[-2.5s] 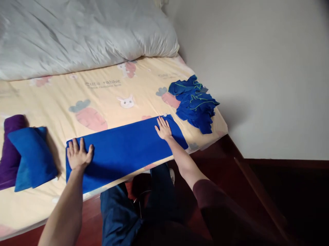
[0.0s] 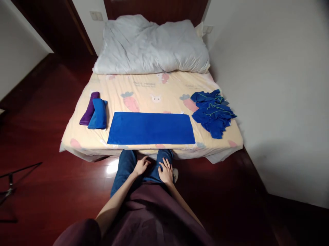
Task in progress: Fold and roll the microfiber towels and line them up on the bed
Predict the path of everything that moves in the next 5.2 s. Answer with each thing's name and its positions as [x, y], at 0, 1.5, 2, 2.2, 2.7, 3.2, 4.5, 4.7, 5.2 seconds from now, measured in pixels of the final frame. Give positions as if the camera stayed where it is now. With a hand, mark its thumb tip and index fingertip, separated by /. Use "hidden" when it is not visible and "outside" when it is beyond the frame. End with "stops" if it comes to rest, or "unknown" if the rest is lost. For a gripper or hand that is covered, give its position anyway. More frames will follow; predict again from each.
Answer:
royal blue microfiber towel: [151, 128] [151, 128] [150, 126] [150, 125] [151, 122] [139, 123] [146, 145] [149, 108] [148, 127]
left hand: [149, 161]/[150, 156] [152, 142]/[154, 141] [153, 141]/[155, 139] [152, 142]/[154, 140] [131, 132]/[132, 137] [92, 91]/[95, 96] [120, 115]/[117, 116] [116, 92]/[116, 93] [129, 139]/[129, 141]
right hand: [160, 166]/[158, 162] [156, 114]/[155, 113] [152, 112]/[153, 113] [154, 109]/[154, 109] [159, 92]/[161, 92] [177, 97]/[178, 91] [178, 119]/[181, 114] [185, 103]/[188, 97] [162, 139]/[166, 141]

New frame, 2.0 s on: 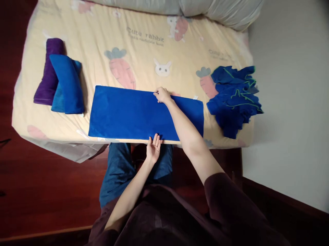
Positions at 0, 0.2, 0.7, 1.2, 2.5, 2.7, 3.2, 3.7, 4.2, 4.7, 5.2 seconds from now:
royal blue microfiber towel: [148, 115] [149, 115] [155, 124] [137, 159] [148, 164] [162, 111] [146, 118] [144, 119] [143, 119] [143, 118] [146, 118]
left hand: [151, 137]/[154, 133] [151, 139]/[153, 135] [120, 147]/[122, 149] unknown
right hand: [153, 94]/[154, 95] [157, 89]/[156, 89] [181, 68]/[183, 67] unknown

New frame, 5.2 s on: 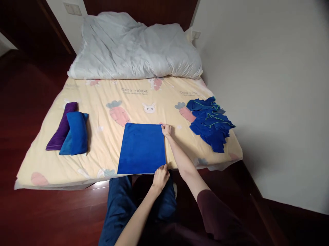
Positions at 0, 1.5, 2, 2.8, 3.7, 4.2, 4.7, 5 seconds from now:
royal blue microfiber towel: [143, 148] [145, 149] [144, 142] [143, 140] [143, 140] [143, 140] [143, 141] [142, 143]
left hand: [165, 171]/[167, 171] [128, 125]/[129, 124] [124, 117]/[124, 116] [138, 153]/[138, 143] [117, 174]/[118, 171] [120, 166]/[119, 165] unknown
right hand: [162, 126]/[161, 127] [158, 126]/[159, 125] [156, 118]/[157, 115] [146, 152]/[144, 143] [164, 163]/[163, 159] [163, 160]/[164, 163] [165, 164]/[164, 162] [165, 171]/[163, 166]

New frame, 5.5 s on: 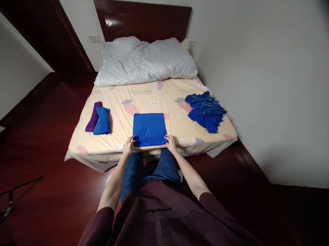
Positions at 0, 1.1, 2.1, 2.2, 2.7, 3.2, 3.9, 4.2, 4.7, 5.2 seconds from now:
left hand: [134, 146]/[138, 142] [134, 141]/[134, 142] [133, 139]/[134, 140] [134, 139]/[134, 140] [133, 140]/[133, 142] [133, 140]/[133, 142] [131, 147]/[131, 144] [139, 147]/[140, 139] [136, 143]/[139, 137] [131, 150]/[136, 145]
right hand: [168, 143]/[163, 138] [167, 136]/[167, 137] [167, 137]/[168, 137] [166, 137]/[168, 137] [165, 134]/[167, 137] [166, 135]/[167, 136] [171, 136]/[171, 133] [161, 141]/[159, 134] [163, 139]/[160, 134] [169, 146]/[163, 141]

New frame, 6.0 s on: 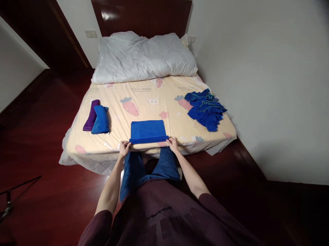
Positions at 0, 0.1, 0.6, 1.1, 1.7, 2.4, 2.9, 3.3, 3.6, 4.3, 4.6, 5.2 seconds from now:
royal blue microfiber towel: [149, 133] [149, 133] [149, 132] [148, 131] [148, 131] [149, 136] [148, 136] [148, 136] [148, 136] [147, 135] [147, 135] [147, 139]
left hand: [131, 142]/[130, 143] [131, 142]/[130, 143] [131, 141]/[131, 144] [131, 140]/[130, 142] [136, 142]/[138, 136] [130, 148]/[134, 141] [130, 143]/[131, 143] [130, 143]/[129, 143] [129, 143]/[128, 142] [136, 146]/[137, 137] [132, 144]/[136, 136] [130, 147]/[132, 141]
right hand: [166, 139]/[168, 142] [166, 138]/[168, 142] [166, 137]/[167, 141] [167, 136]/[167, 139] [163, 140]/[159, 134] [169, 143]/[164, 138] [166, 138]/[166, 141] [166, 137]/[166, 141] [165, 137]/[166, 140] [158, 141]/[156, 135] [165, 139]/[160, 133] [167, 142]/[163, 138]

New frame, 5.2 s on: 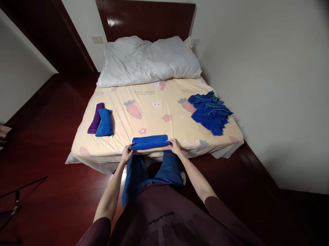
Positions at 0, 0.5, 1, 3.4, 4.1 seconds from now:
royal blue microfiber towel: [150, 142] [150, 142] [149, 141] [110, 118] [112, 121]
left hand: [133, 149]/[134, 143] [133, 145]/[133, 147] [132, 144]/[131, 142] [107, 114]/[106, 112] [112, 117]/[108, 117]
right hand: [170, 145]/[166, 141] [168, 140]/[169, 144] [168, 140]/[168, 139] [110, 129]/[114, 123] [111, 131]/[115, 128]

